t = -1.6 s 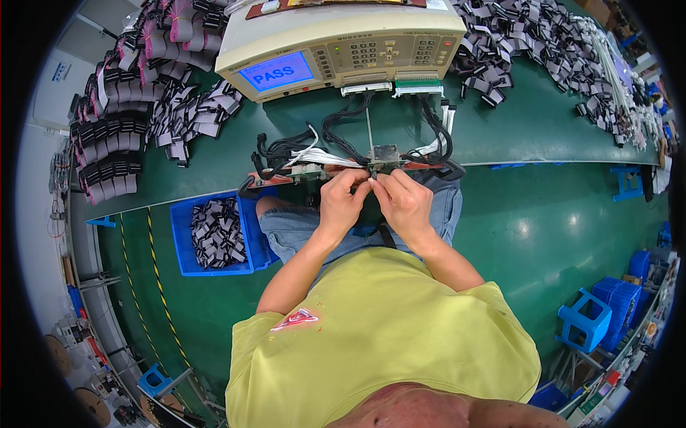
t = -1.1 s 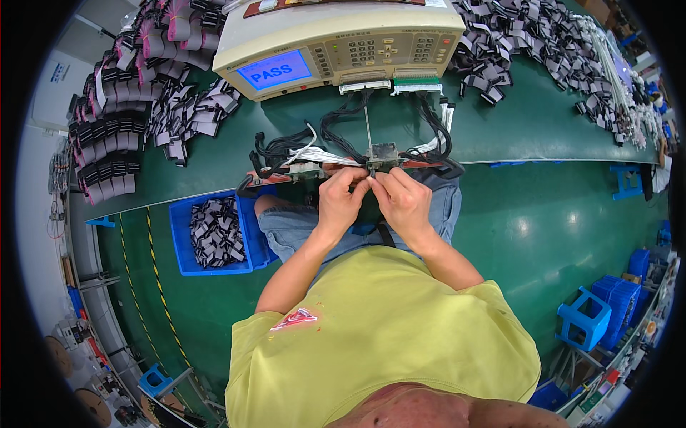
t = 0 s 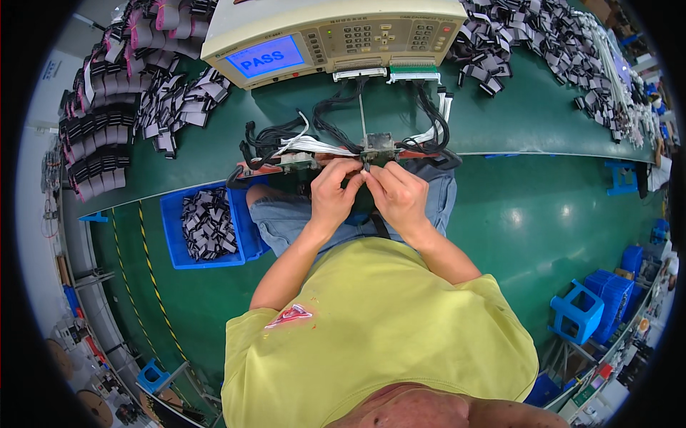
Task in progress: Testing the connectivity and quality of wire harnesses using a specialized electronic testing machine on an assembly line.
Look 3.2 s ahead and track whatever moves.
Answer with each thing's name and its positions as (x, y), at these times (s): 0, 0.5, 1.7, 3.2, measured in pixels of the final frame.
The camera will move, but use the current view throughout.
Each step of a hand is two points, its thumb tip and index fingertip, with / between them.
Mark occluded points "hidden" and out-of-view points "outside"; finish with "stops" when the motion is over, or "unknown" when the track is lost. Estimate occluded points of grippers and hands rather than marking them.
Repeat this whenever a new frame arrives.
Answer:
short gray ribbon cable with black connectors: (366, 168) (366, 167) (367, 168) (200, 122)
left hand: (361, 173)/(358, 165) (365, 174)/(360, 168) (362, 182)/(356, 179) (208, 130)/(198, 117)

